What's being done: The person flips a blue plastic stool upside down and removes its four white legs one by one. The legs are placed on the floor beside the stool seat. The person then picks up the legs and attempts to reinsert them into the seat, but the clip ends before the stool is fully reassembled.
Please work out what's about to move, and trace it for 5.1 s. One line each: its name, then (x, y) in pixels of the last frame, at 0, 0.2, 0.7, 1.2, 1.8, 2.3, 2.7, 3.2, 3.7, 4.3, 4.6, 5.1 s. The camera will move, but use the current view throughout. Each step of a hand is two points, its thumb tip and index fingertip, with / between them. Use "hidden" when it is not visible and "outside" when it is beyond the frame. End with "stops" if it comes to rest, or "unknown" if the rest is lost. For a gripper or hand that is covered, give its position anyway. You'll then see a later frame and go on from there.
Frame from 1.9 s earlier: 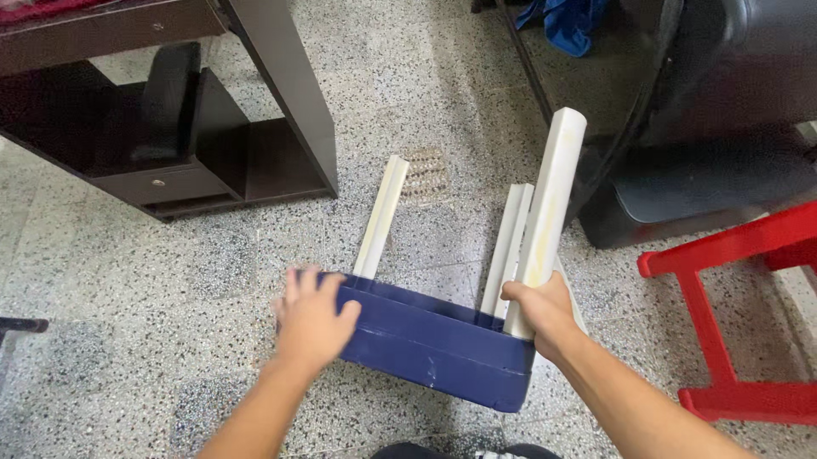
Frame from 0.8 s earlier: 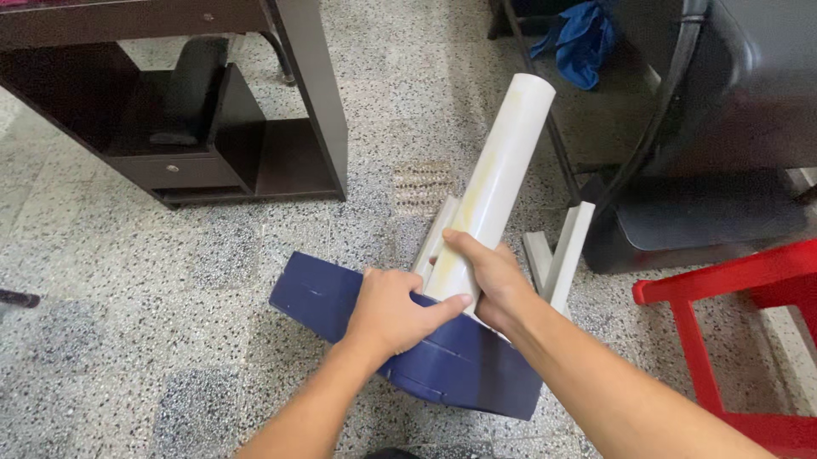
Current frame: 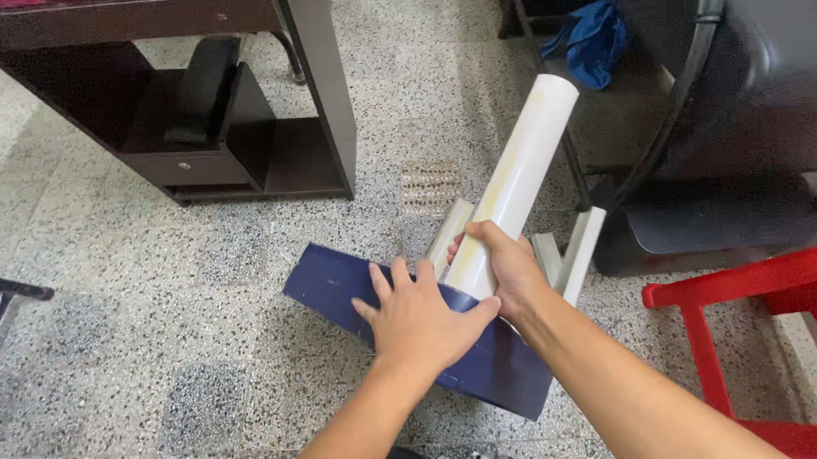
blue plastic stool seat: (419, 334) (425, 330) (426, 328) (421, 329) (409, 333) (418, 330) (402, 321) (406, 322) (406, 326) (389, 310) (396, 317) (404, 313)
white plastic stool leg: (513, 185) (519, 186) (516, 180) (516, 187) (534, 196) (559, 211) (586, 249) (591, 253) (587, 250) (645, 281) (623, 280) (630, 267)
white plastic stool leg: (578, 261) (584, 262) (578, 256) (583, 327) (573, 391) (568, 420) (434, 436) (445, 438) (476, 448) (532, 425) outside outside
white plastic stool leg with yellow stain: (447, 233) (454, 234) (451, 231) (466, 261) (486, 299) (506, 314) (496, 346) (496, 348) (502, 353) (505, 322) (507, 348) (518, 345)
left hand: (488, 308)/(423, 264) (500, 314)/(429, 258) (495, 319)/(433, 256) (441, 311)/(410, 256) (432, 271)/(393, 220) (449, 272)/(403, 227) (442, 278)/(418, 197) (441, 276)/(421, 198) (435, 278)/(418, 200) (393, 253)/(360, 186) (416, 264)/(394, 189) (424, 266)/(403, 190)
right hand: (470, 228)/(465, 231) (477, 218)/(470, 224) (481, 211)/(471, 217) (465, 200)/(466, 203) (472, 230)/(495, 248) (473, 244)/(464, 226) (481, 247)/(476, 223) (485, 250)/(484, 225) (492, 248)/(481, 225) (566, 279)/(555, 248) (556, 274)/(550, 243) (650, 247)/(663, 252)

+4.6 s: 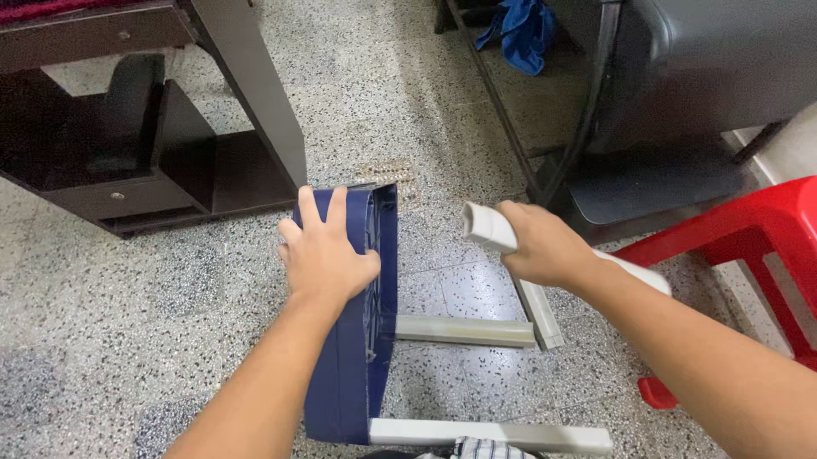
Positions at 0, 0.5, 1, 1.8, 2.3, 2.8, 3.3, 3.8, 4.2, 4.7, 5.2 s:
blue plastic stool seat: (354, 316) (361, 312) (378, 305) (379, 295) (379, 294) (376, 300) (368, 309) (362, 277) (369, 269) (364, 275) (354, 333)
white plastic stool leg: (568, 251) (588, 234) (575, 270) (558, 276) (559, 250) (550, 269) stops
white plastic stool leg: (490, 436) (497, 434) (518, 413) (526, 397) (525, 399) (519, 405) (503, 425) (495, 406) (509, 383) (515, 336) (530, 285)
white plastic stool leg with yellow stain: (465, 331) (475, 328) (491, 313) (495, 301) (494, 301) (487, 307) (476, 321) (469, 344) (481, 399) (478, 392) outside
left hand: (368, 261)/(336, 189) (376, 262)/(346, 189) (384, 257)/(349, 190) (386, 252)/(350, 185) (385, 254)/(349, 187) (387, 255)/(348, 187) (392, 262)/(353, 189) (383, 326)/(302, 262) (381, 346)/(308, 299) (384, 315)/(320, 266) (369, 225)/(312, 227)
right hand: (504, 254)/(495, 225) (592, 217)/(605, 220) (596, 290)/(588, 291) (575, 329)/(564, 333) (591, 306)/(575, 324) (568, 326)/(556, 328) (448, 437)/(457, 420) (462, 425)/(457, 400) (470, 408)/(453, 376) (464, 362)/(442, 320) (435, 316)/(419, 269)

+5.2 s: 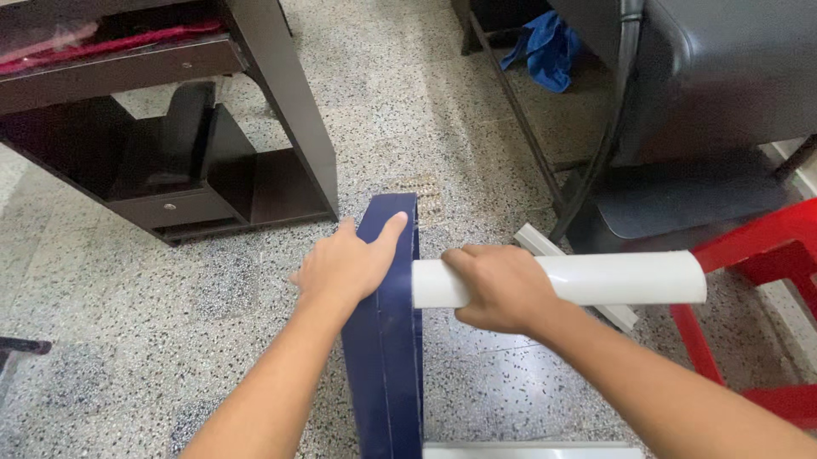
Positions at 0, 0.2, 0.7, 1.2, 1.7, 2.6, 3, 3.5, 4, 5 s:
blue plastic stool seat: (386, 325) (386, 323) (384, 316) (385, 312) (386, 309) (387, 312) (381, 311) (383, 310) (385, 308) (390, 304)
white plastic stool leg: (559, 280) (559, 260) (556, 241) (563, 243) (564, 245) (571, 245) (565, 255) (538, 292) (538, 299) (542, 317)
white plastic stool leg with yellow stain: (534, 451) (537, 444) (516, 435) (487, 430) (485, 431) (504, 433) (516, 431) (512, 435) (517, 434) (521, 430)
left hand: (402, 221)/(347, 224) (415, 228)/(354, 210) (421, 282)/(389, 209) (427, 266)/(400, 197) (416, 262)/(396, 194) (422, 266)/(397, 195) (410, 261)/(381, 191) (410, 260)/(388, 191) (413, 257)/(389, 189) (417, 250)/(393, 184)
right hand: (464, 310)/(449, 265) (466, 296)/(449, 246) (452, 265)/(450, 231) (457, 241)/(451, 220) (458, 246)/(453, 218) (467, 243)/(460, 223) (474, 250)/(469, 228) (513, 234)/(522, 206) (552, 191)/(528, 186) (531, 284)/(523, 268)

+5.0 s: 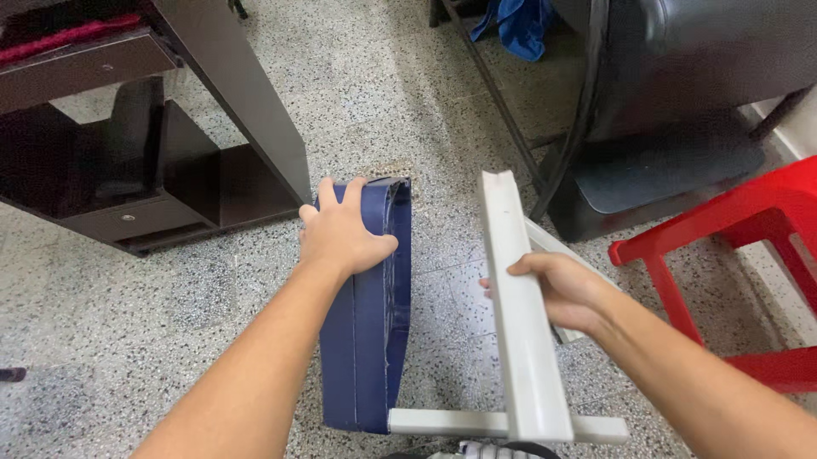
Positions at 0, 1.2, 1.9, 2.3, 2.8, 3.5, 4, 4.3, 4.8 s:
blue plastic stool seat: (365, 306) (383, 292) (382, 292) (378, 296) (371, 308) (366, 255) (372, 266) stops
white plastic stool leg: (523, 306) (553, 286) (513, 294) stops
white plastic stool leg with yellow stain: (506, 426) (525, 413) (524, 413) (521, 419) (508, 424) (506, 385) (519, 368) (523, 362) (521, 361)
left hand: (389, 247)/(359, 179) (387, 244)/(361, 178) (386, 244)/(359, 178) (387, 246)/(360, 181) (390, 248)/(360, 180) (392, 346)/(320, 290) (396, 328)/(327, 275) (391, 347)/(324, 306) (399, 389)/(340, 311)
right hand: (510, 274)/(504, 255) (613, 305)/(604, 322) (640, 284)/(631, 300) (548, 328)/(539, 333) (471, 420)/(482, 412) (472, 406)/(468, 384) (481, 393)/(467, 373) (487, 388)/(476, 364) (473, 395)/(460, 337)

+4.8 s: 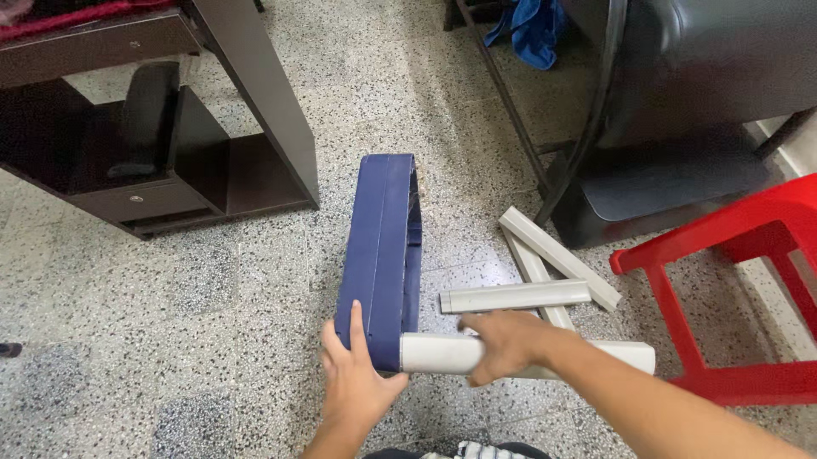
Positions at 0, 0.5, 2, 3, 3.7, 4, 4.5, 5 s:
blue plastic stool seat: (380, 258) (379, 254) (386, 321) (381, 325) (386, 323) (380, 326) (367, 331) (372, 330)
white plastic stool leg with yellow stain: (527, 356) (532, 341) (557, 219) (564, 232) (573, 258) (568, 243) (570, 244) (522, 248)
left hand: (406, 378)/(351, 298) (404, 360)/(349, 279) (424, 278)/(377, 202) (424, 274)/(380, 200) (419, 269)/(384, 193) (419, 274)/(385, 196) (387, 274)/(360, 200) (393, 270)/(358, 198)
right hand: (479, 387)/(466, 331) (464, 366)/(449, 318) (472, 234)/(460, 217) (477, 245)/(464, 221) (479, 252)/(474, 228) (481, 251)/(468, 224) (504, 258)/(487, 236) (518, 228)/(533, 221)

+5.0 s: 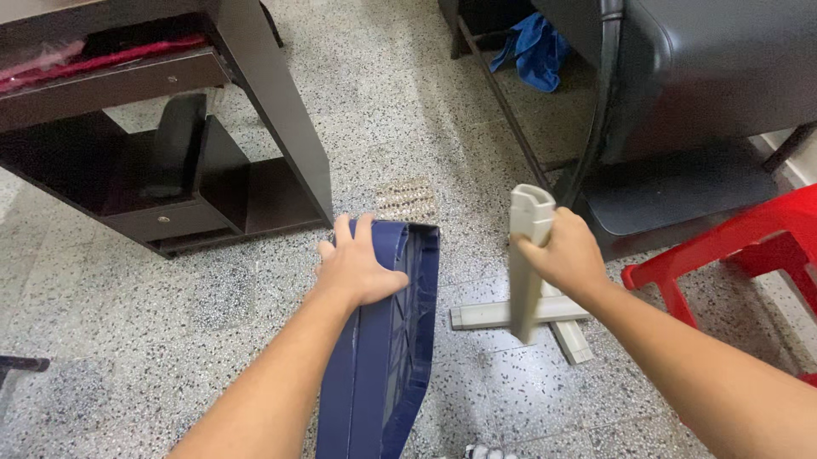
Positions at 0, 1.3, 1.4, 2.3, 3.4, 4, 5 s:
blue plastic stool seat: (379, 342) (415, 325) (418, 325) (400, 341) (368, 312) (384, 309) (409, 280)
white plastic stool leg with yellow stain: (529, 261) (567, 277) (567, 279) (542, 270) stops
left hand: (400, 283)/(366, 214) (417, 272)/(384, 207) (416, 272)/(382, 208) (388, 274)/(350, 215) (309, 358)/(298, 370) (329, 374)/(334, 376) (369, 352)/(370, 350)
right hand: (523, 242)/(537, 234) (611, 280)/(595, 281) (612, 285)/(593, 286) (557, 341)/(549, 344) (528, 345)/(526, 347) (524, 286)/(514, 289) (506, 284)/(505, 282)

